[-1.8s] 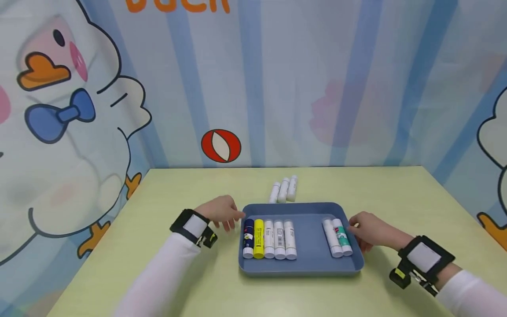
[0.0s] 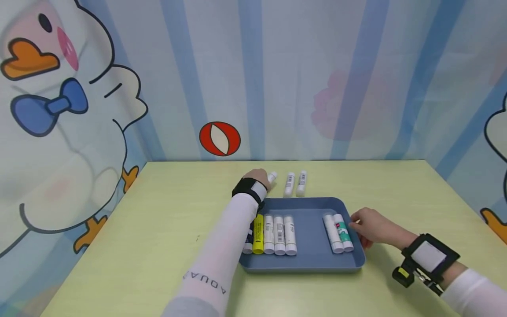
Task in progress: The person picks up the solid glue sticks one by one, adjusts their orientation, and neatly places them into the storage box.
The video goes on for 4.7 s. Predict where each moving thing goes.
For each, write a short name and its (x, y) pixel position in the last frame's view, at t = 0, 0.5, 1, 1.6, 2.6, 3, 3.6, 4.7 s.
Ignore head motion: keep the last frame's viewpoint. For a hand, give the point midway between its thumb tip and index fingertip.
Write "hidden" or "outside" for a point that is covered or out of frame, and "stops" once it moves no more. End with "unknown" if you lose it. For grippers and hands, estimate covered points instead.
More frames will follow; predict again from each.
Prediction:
white glue stick: (271, 179) (262, 175) (264, 186) (277, 200) (294, 211) (310, 210) (313, 217) (321, 237)
left hand: (263, 185) (252, 183) (255, 191) (266, 197) (268, 197) (245, 207) (245, 217) (244, 219)
right hand: (341, 222) (340, 222) (341, 213) (308, 189) (289, 206) (303, 207) (311, 216) (314, 232)

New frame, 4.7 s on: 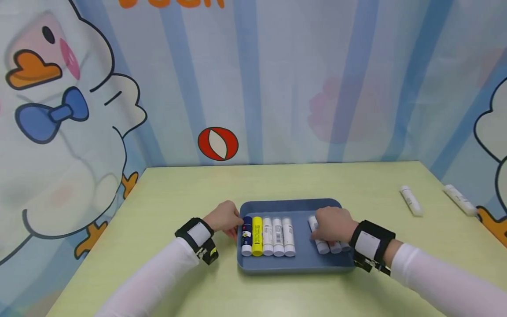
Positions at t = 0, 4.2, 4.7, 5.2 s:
white glue stick: (411, 200) (414, 176) (364, 168) (316, 187)
left hand: (243, 220) (243, 219) (243, 206) (266, 190)
right hand: (312, 231) (402, 180) (355, 171) (313, 189)

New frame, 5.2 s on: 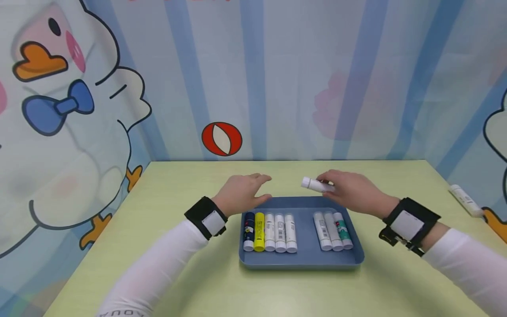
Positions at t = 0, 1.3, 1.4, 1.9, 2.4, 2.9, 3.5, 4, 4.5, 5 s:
white glue stick: (319, 186) (290, 189) (291, 185) (295, 187) (304, 191) (309, 210) (310, 225) (312, 232) stops
left hand: (269, 187) (278, 195) (279, 193) (284, 196) (253, 198) (245, 219) stops
right hand: (316, 188) (300, 176) (299, 176) (297, 178) (306, 177) (302, 191) (298, 207) (298, 212) (298, 211) (344, 176)

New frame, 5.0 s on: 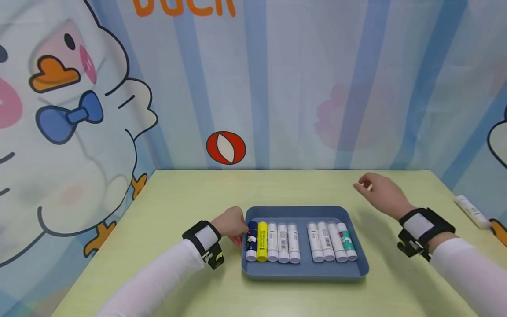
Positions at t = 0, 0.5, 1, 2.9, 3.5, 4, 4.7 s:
white glue stick: (473, 212) (473, 212) hidden (429, 191) (358, 181) (322, 202) (301, 215)
left hand: (246, 228) (247, 228) (247, 227) (248, 228) (250, 208) (273, 199) (289, 218)
right hand: (347, 185) (418, 190) (439, 198) (423, 201) (352, 188) (320, 204) (300, 216)

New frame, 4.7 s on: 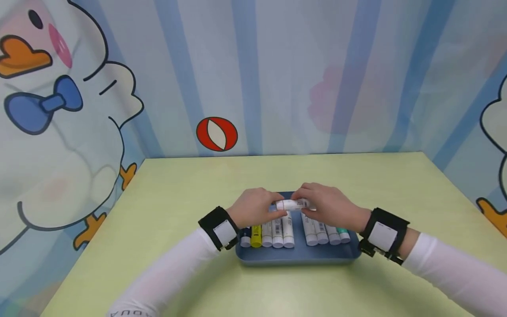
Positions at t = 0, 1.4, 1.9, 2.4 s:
white glue stick: (294, 205) (295, 192) (300, 207) (299, 226)
left hand: (282, 206) (258, 196) (243, 210) (242, 215)
right hand: (293, 204) (297, 176) (294, 190) (289, 208)

